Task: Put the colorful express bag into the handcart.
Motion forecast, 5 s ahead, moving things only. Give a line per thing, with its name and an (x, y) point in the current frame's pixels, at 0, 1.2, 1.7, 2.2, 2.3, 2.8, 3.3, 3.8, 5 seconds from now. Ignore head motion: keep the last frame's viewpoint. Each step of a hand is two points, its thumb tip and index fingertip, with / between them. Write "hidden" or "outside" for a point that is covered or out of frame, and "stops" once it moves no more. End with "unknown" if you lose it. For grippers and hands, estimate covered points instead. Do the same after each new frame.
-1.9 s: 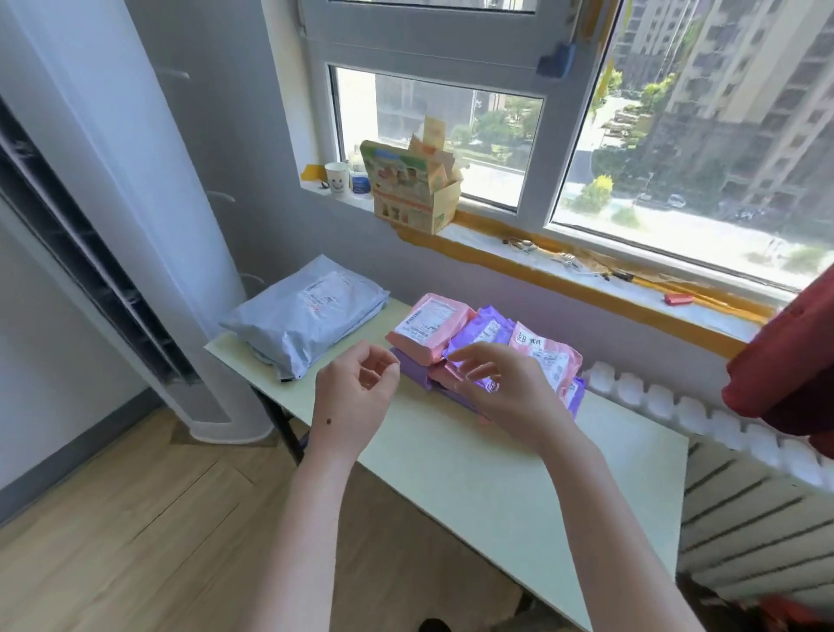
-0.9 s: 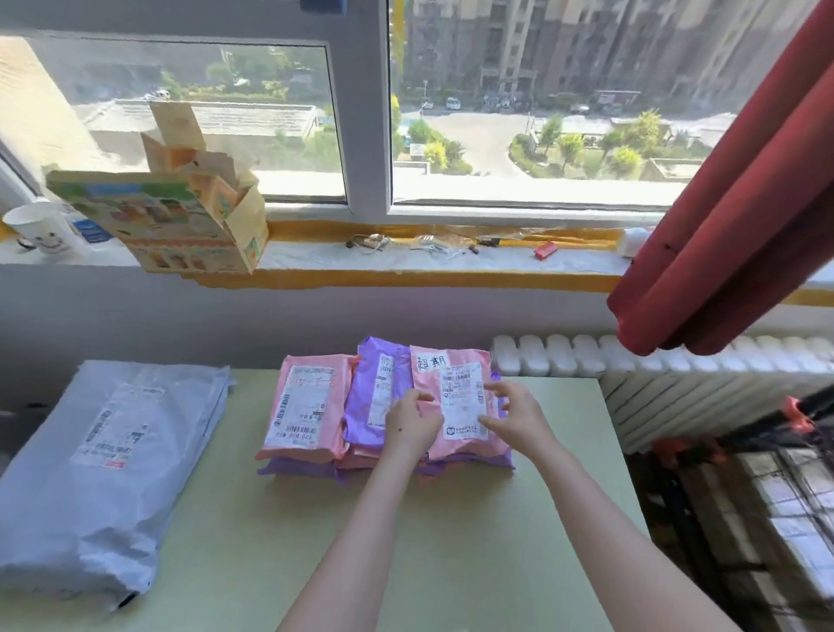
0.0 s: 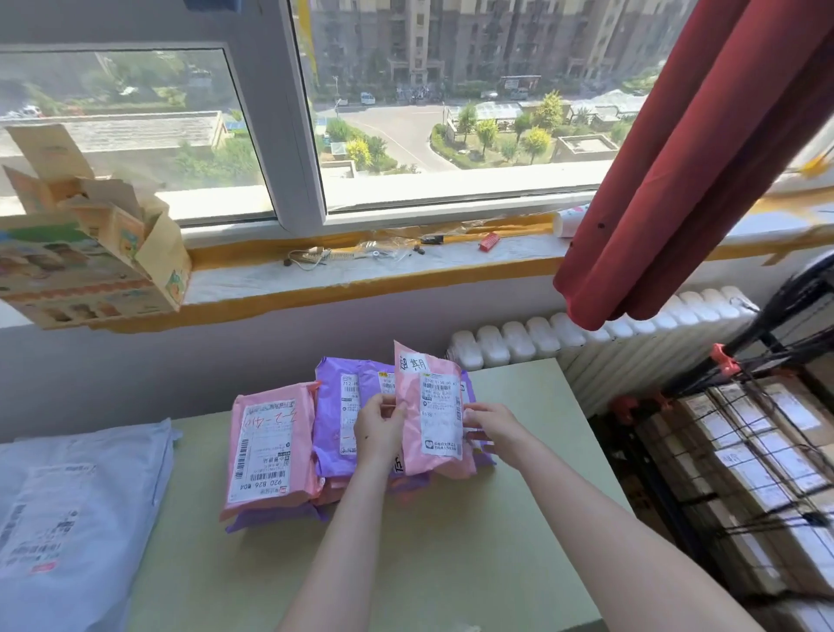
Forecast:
pink express bag with handwritten sticker: (434, 413) (723, 460) outside outside outside outside outside outside outside
left hand: (403, 404)/(402, 403) (668, 415)/(671, 415) outside outside outside outside outside outside outside
right hand: (469, 423)/(458, 421) (807, 519)/(809, 524) outside outside outside outside outside outside outside

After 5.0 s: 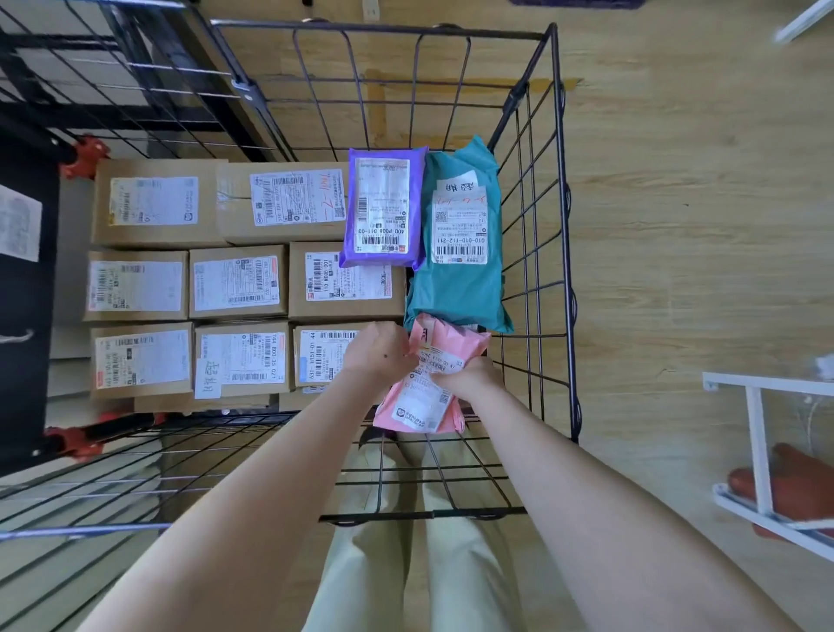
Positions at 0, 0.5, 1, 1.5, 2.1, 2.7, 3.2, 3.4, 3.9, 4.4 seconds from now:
pink express bag with handwritten sticker: (430, 378) (427, 381) (425, 396) stops
left hand: (411, 348)/(398, 364) (379, 352)/(375, 350) (222, 511)/(235, 511) unknown
right hand: (425, 377)/(452, 368) (443, 368)/(453, 347) (370, 444)/(343, 403) unknown

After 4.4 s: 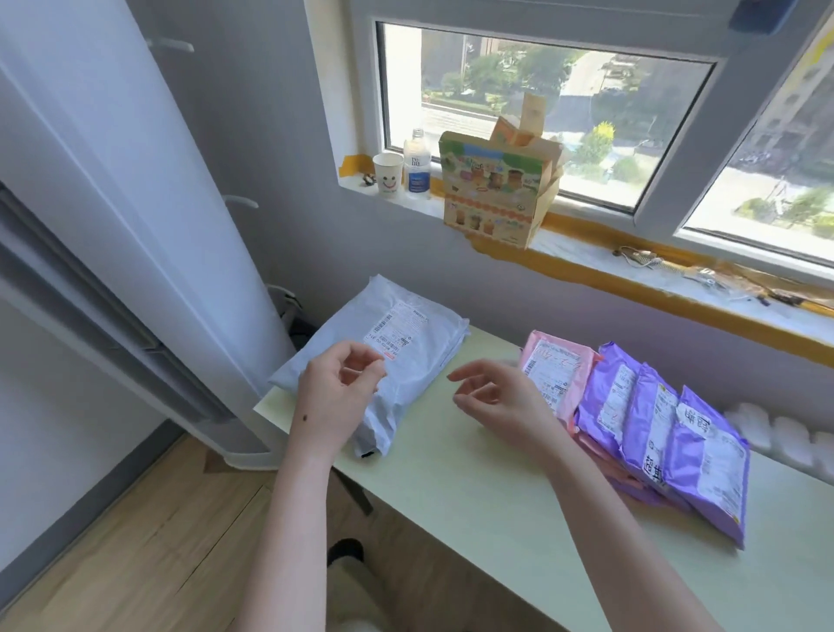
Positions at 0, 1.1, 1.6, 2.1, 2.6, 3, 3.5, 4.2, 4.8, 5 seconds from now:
gray mailer bag with red-marked label: (378, 352) (378, 352) (368, 345) (401, 301) (480, 366) (578, 545) outside outside outside outside
left hand: (379, 363)/(382, 363) (322, 333)/(321, 319) (327, 322)/(328, 316) (348, 272)/(348, 263) (419, 311)/(419, 301) (498, 437)/(512, 430) outside outside outside outside
right hand: (457, 396)/(450, 381) (408, 376)/(442, 376) (411, 377)/(424, 371) (449, 354)/(465, 343) (538, 457)/(561, 441) outside outside unknown

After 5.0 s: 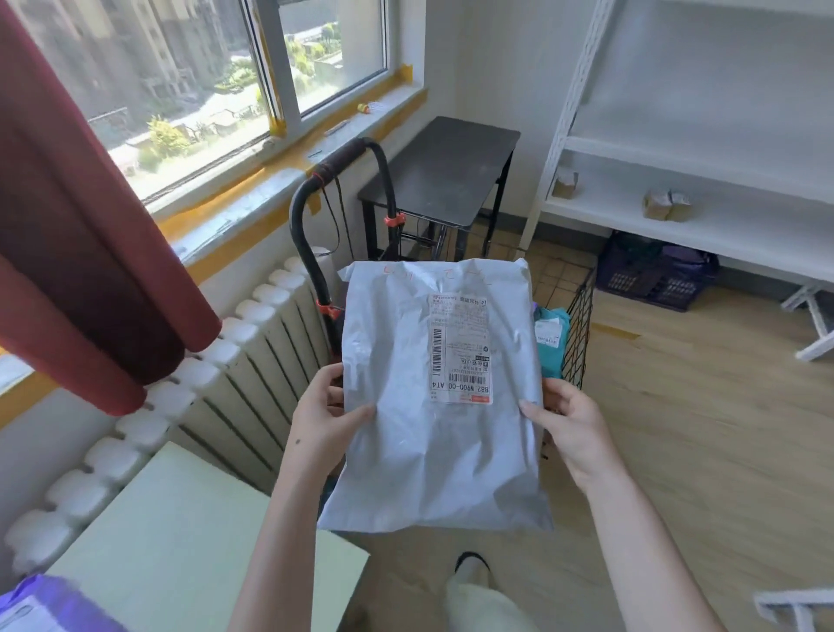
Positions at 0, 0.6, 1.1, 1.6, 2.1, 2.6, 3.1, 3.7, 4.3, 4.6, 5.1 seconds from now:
gray mailer bag with red-marked label: (439, 394) (463, 302) (426, 253) (414, 267) (416, 294) (414, 302) stops
left hand: (375, 405)/(362, 369) (411, 314)/(410, 285) (383, 251)/(386, 233) (378, 257)/(382, 248) (382, 287)/(384, 279) (385, 299)/(384, 294) (394, 283)/(399, 282) (403, 242)/(407, 241) (387, 237)/(393, 237) (349, 257)/(354, 257) (277, 544)/(293, 540)
right hand: (518, 406)/(525, 380) (517, 303)/(522, 291) (471, 259)/(475, 255) (448, 280)/(453, 278) (444, 308)/(447, 304) (440, 315)/(444, 316) (442, 296)/(448, 293) (442, 244)/(436, 239) (415, 237)/(405, 230) (384, 250)/(372, 242) (345, 454)/(324, 450)

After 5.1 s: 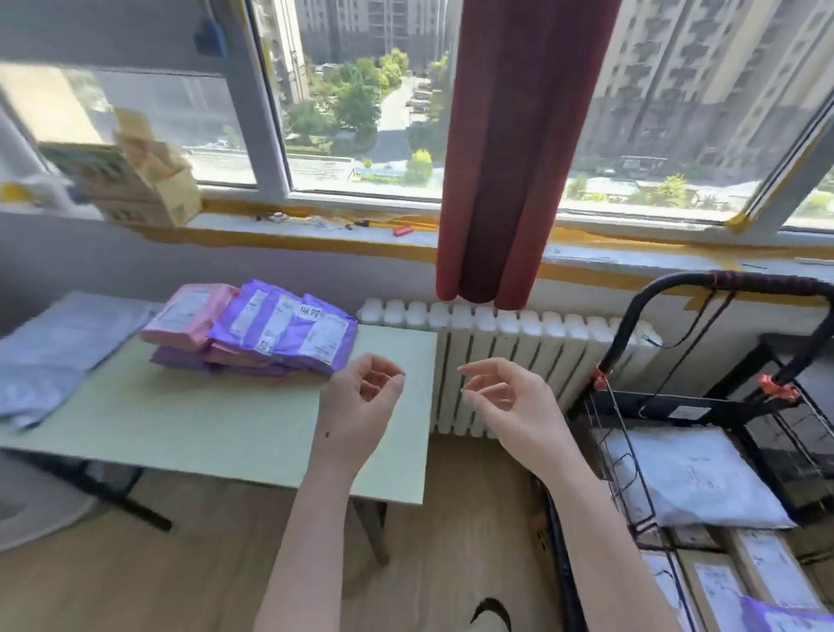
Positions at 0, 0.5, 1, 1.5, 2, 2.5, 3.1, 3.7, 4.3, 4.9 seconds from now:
gray mailer bag with yellow-marked label: (65, 352) (65, 352) (65, 352) (65, 352) (65, 352) (65, 352) (65, 352) (53, 356) (53, 369) (45, 389)
left hand: (399, 375)/(403, 379) (135, 454)/(137, 458) (15, 372)/(19, 371) outside outside outside outside outside outside/(2, 340) outside/(9, 343)
right hand: (464, 391)/(458, 372) (214, 434)/(191, 421) (115, 357)/(88, 349) (35, 364)/(3, 361) outside outside (10, 341)/(23, 320) (47, 354)/(77, 337) (52, 363)/(96, 352) (39, 375)/(73, 371)

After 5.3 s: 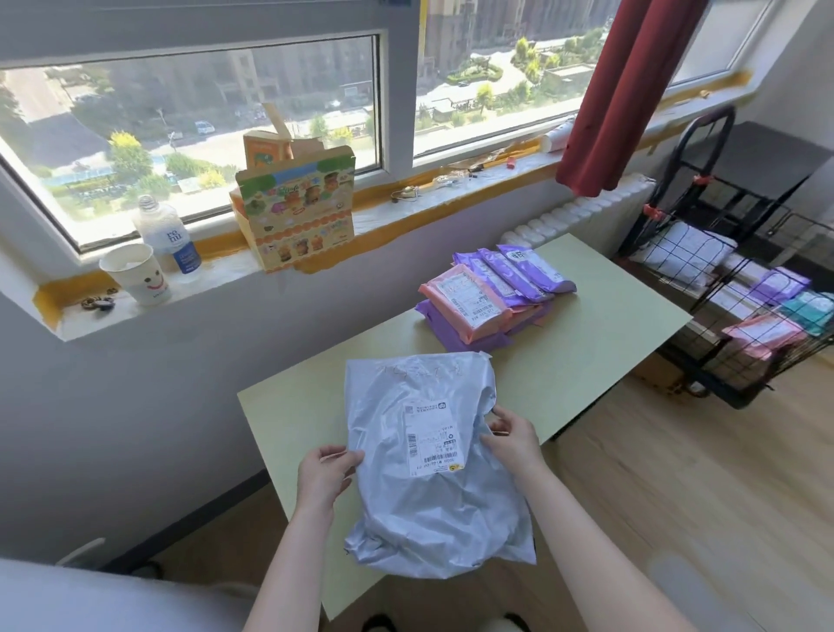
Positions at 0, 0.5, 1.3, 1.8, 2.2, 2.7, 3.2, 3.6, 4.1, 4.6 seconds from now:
gray mailer bag with yellow-marked label: (434, 463) (525, 443) (722, 402) (710, 338) (730, 307) (803, 273) outside outside (808, 205) (796, 209)
left hand: (362, 458)/(346, 453) (461, 433)/(448, 417) (659, 374)/(644, 358) (657, 287)/(647, 281) (681, 258)/(676, 253) (758, 223)/(762, 220) (821, 201)/(823, 197) (797, 179)/(799, 177) (769, 168)/(771, 168) (763, 178)/(765, 172)
right hand: (482, 440)/(482, 411) (598, 436)/(597, 405) (815, 408)/(833, 376) (810, 344)/(822, 326) (826, 323)/outside outside outside outside outside outside

